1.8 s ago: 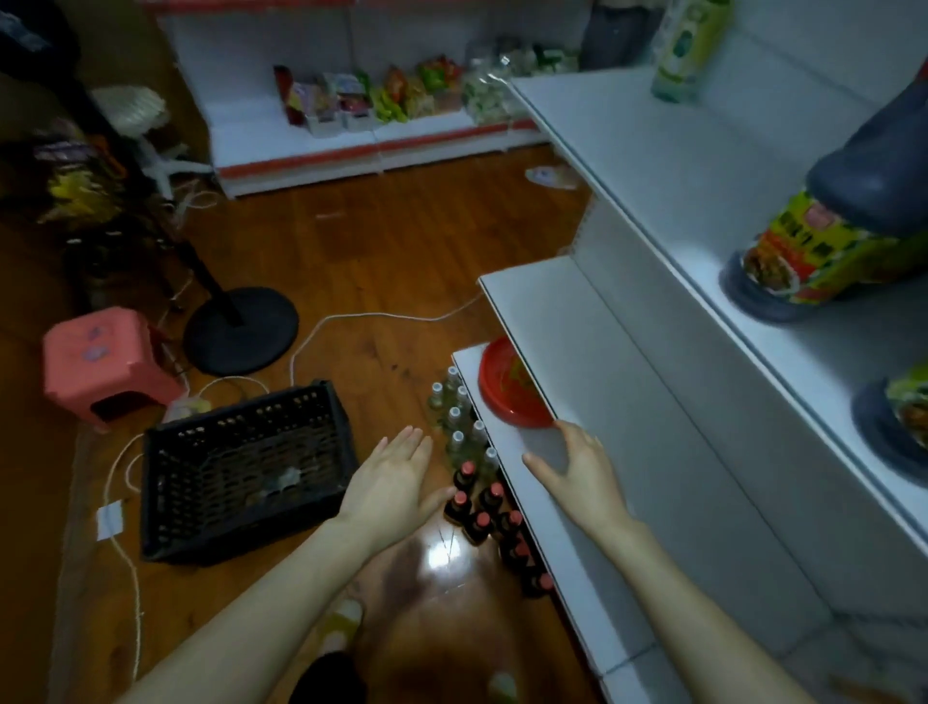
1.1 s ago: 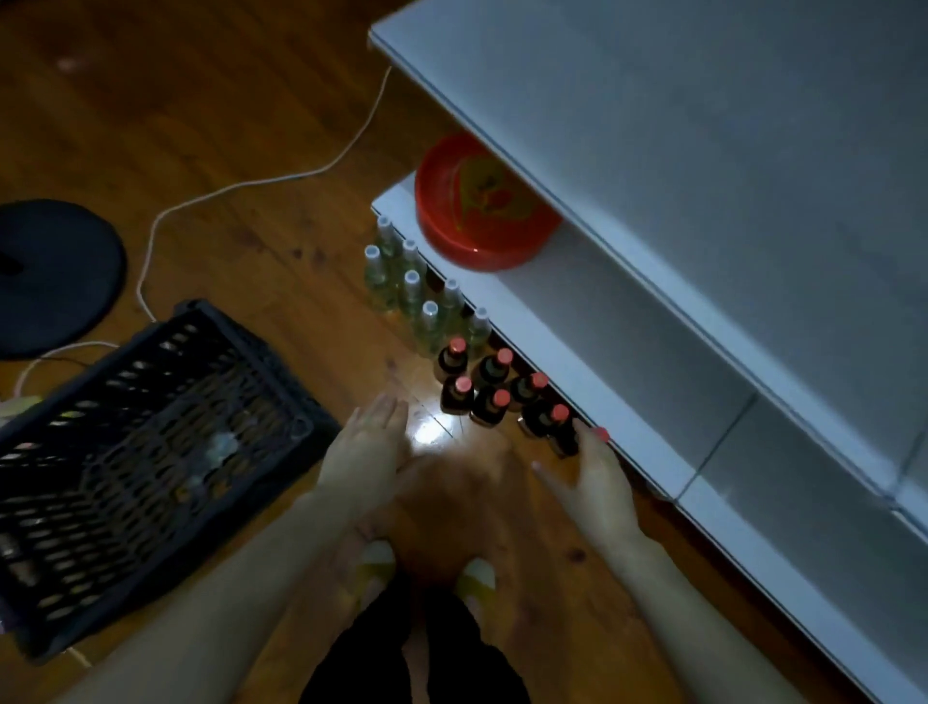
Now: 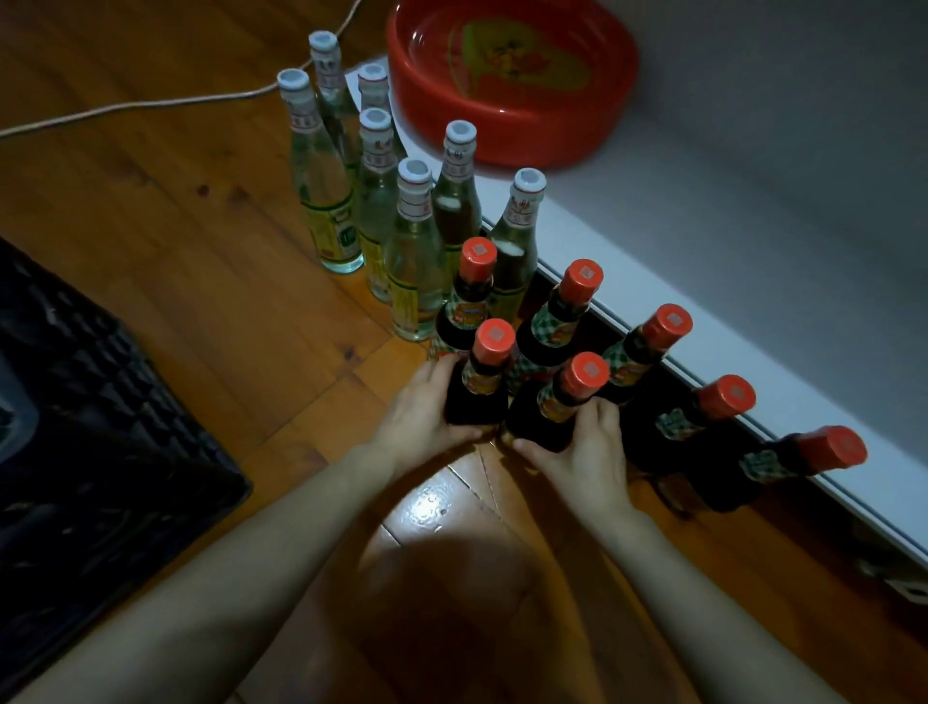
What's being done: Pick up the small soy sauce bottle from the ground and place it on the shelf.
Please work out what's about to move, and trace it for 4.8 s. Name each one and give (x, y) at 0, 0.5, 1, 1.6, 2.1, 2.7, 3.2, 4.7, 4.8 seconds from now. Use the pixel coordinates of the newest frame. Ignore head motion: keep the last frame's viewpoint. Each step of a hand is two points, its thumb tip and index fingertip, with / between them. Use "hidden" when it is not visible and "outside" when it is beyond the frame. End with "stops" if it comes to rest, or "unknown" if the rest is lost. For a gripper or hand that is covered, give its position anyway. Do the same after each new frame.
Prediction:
yellow-label soy sauce bottle: (478, 385) (454, 403) (492, 0) hidden hidden hidden hidden hidden hidden
yellow-label soy sauce bottle: (552, 408) (550, 426) outside hidden hidden hidden hidden hidden hidden
left hand: (484, 431)/(460, 350) (468, 453)/(433, 384) (558, 195)/(430, 15) unknown
right hand: (512, 443)/(564, 389) (508, 455)/(555, 401) (725, 171)/outside unknown

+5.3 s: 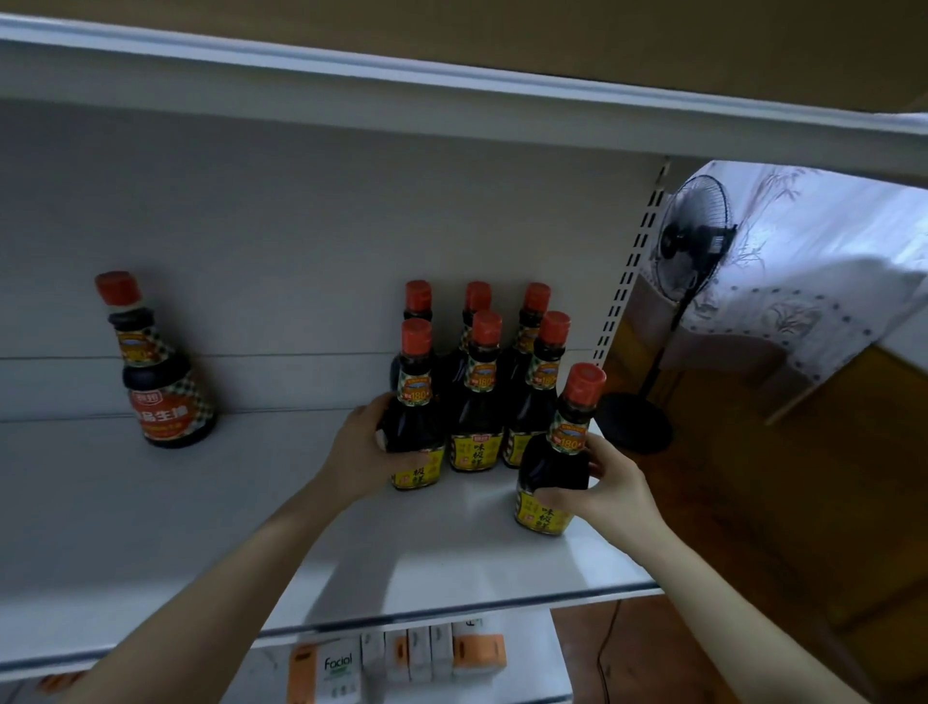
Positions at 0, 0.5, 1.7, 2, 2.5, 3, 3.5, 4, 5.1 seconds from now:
left hand: (436, 456)/(411, 399) (431, 440)/(406, 385) (426, 439)/(407, 385) (435, 449)/(400, 385) (420, 444)/(367, 391) (252, 619)/(220, 557) outside unknown
right hand: (538, 494)/(555, 437) (538, 486)/(555, 423) (532, 510)/(549, 452) (532, 508)/(550, 452) (536, 512)/(557, 461) (384, 563)/(407, 499) outside outside outside

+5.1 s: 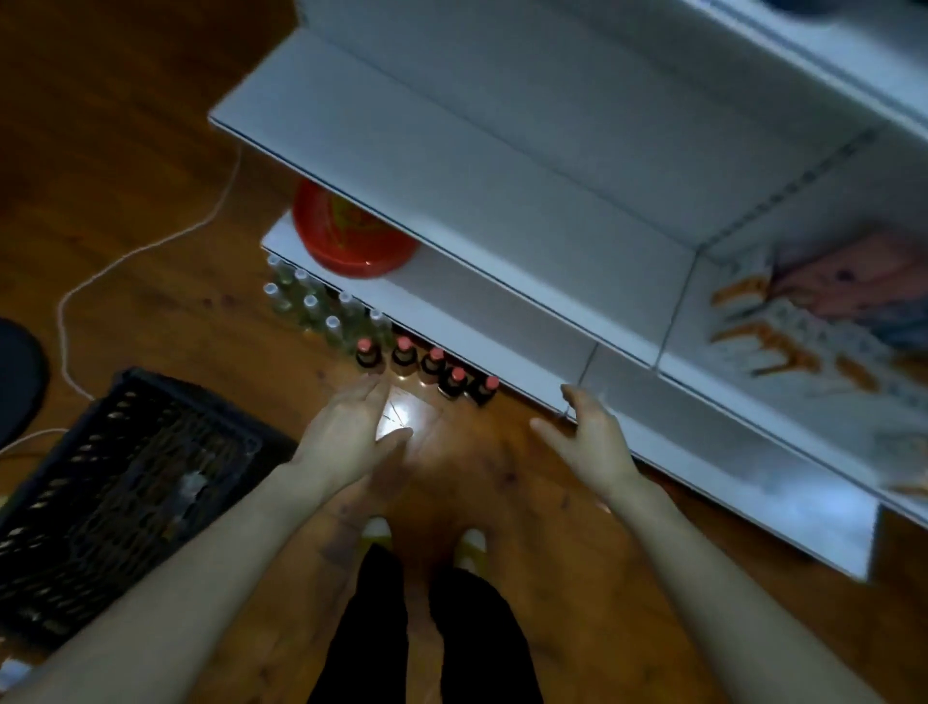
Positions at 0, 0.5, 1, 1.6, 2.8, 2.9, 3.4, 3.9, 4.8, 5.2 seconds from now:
yellow-label soy sauce bottle: (452, 383) (452, 383) (452, 383) (453, 380) (481, 427) (493, 433) (608, 501) hidden hidden outside
yellow-label soy sauce bottle: (483, 389) (483, 389) (483, 389) (484, 388) (525, 433) (542, 441) (726, 528) hidden hidden hidden
right hand: (532, 418)/(561, 381) (491, 442)/(515, 421) (473, 413)/(500, 393) (470, 400)/(495, 382) (504, 449)/(535, 434) (519, 457)/(553, 441) (662, 545)/(732, 519) outside unknown

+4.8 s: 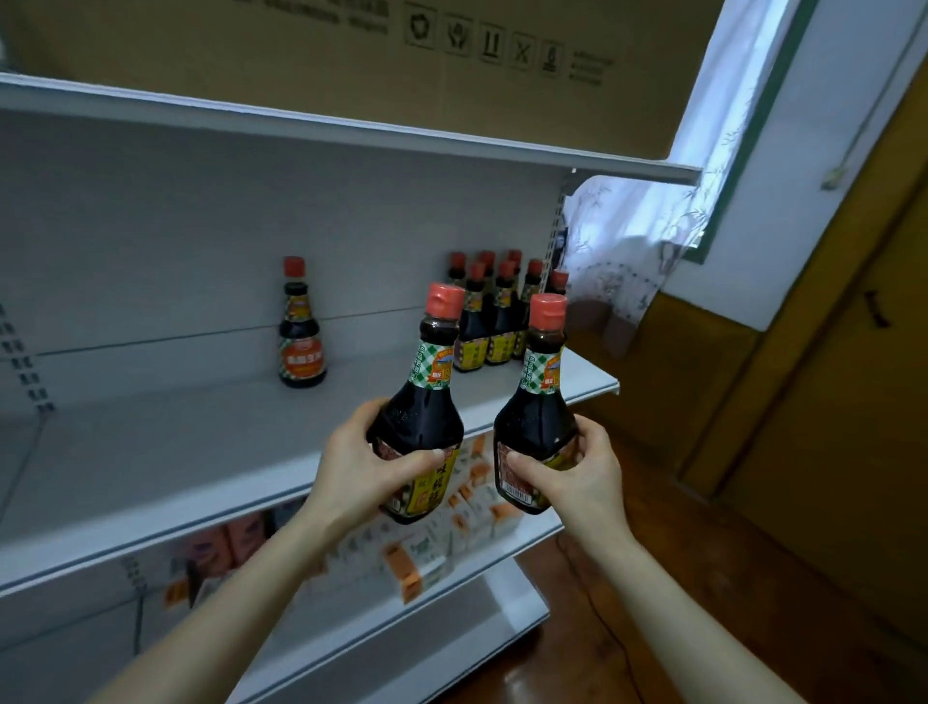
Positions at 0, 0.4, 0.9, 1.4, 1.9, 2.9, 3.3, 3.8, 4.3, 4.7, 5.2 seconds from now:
yellow-label soy sauce bottle: (555, 298) (555, 298) (555, 298) (555, 298) (555, 298) (555, 298) (554, 325) (550, 328) stops
yellow-label soy sauce bottle: (420, 424) (472, 343) (488, 338) (491, 345) (499, 340) (484, 343) stops
yellow-label soy sauce bottle: (535, 422) (569, 345) (545, 329) (537, 344) (524, 337) stops
left hand: (444, 457)/(412, 398) (487, 365)/(465, 331) (508, 357)/(477, 335) (510, 363)/(476, 343) (512, 360)/(483, 338) (492, 364)/(463, 343) (507, 362)/(472, 335) (500, 365)/(472, 337) (503, 368)/(467, 338) (490, 377)/(446, 349) (356, 473)/(285, 463)
right hand: (508, 458)/(556, 415) (546, 372)/(586, 349) (528, 352)/(548, 331) (522, 373)/(538, 346) (518, 369)/(529, 359) (531, 368)/(543, 364) (536, 365)/(550, 343) (531, 366)/(548, 343) (531, 368)/(548, 346) (546, 376)/(557, 360) (410, 430)/(413, 397)

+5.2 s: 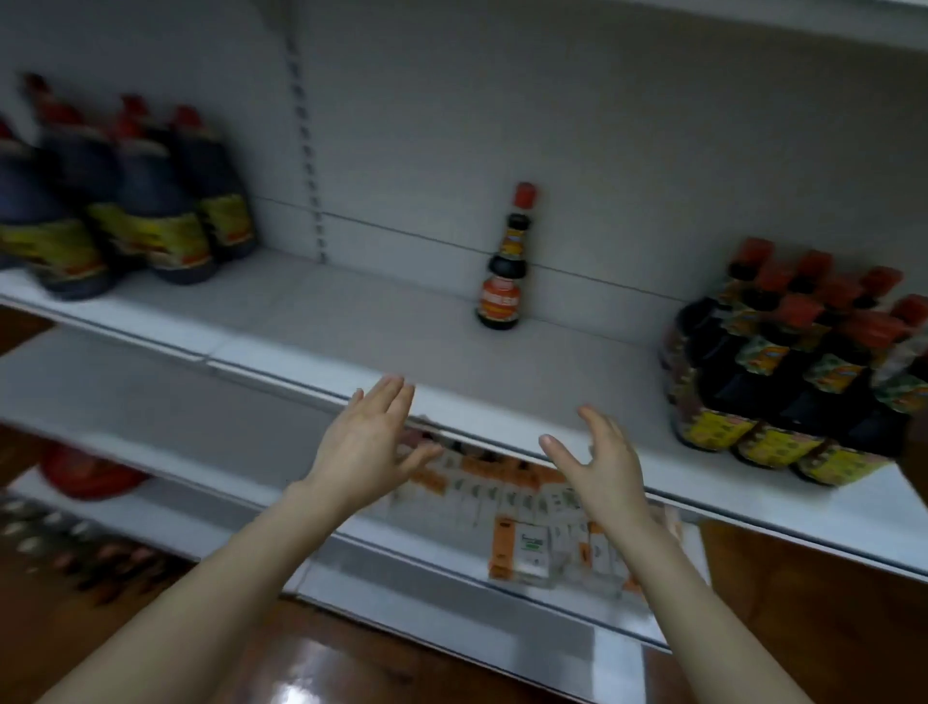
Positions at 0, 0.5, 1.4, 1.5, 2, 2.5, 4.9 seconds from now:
red-label soy sauce bottle: hidden hidden (118, 565) (118, 565) (118, 565) (118, 565) outside
red-label soy sauce bottle: hidden hidden (162, 574) (162, 574) (162, 574) (162, 574) outside
left hand: (446, 443)/(406, 390) (20, 514)/outside outside outside outside (42, 623)/(37, 597) outside
right hand: (542, 435)/(575, 401) (165, 448)/(210, 400) (3, 409)/(46, 379) outside/(49, 388) outside/(60, 482) (100, 593)/(139, 566) outside

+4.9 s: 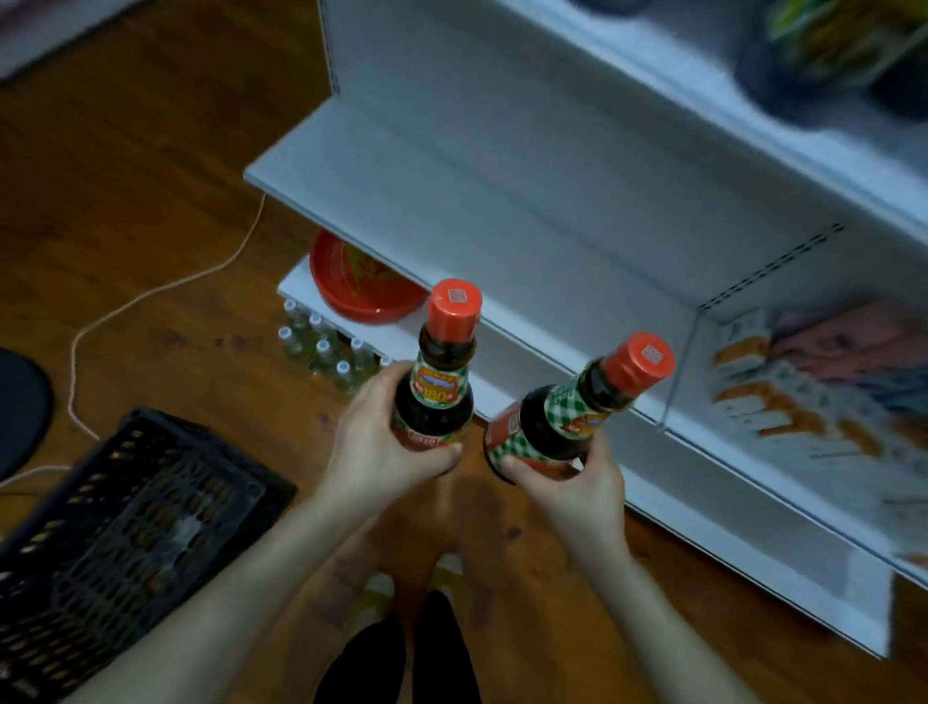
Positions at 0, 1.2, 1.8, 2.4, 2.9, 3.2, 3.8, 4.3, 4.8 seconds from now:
red-label soy sauce bottle: (434, 392) outside outside outside outside outside outside outside outside
red-label soy sauce bottle: (558, 421) hidden outside outside outside outside outside outside outside
right hand: (502, 460)/(553, 413) outside outside outside outside outside outside outside outside

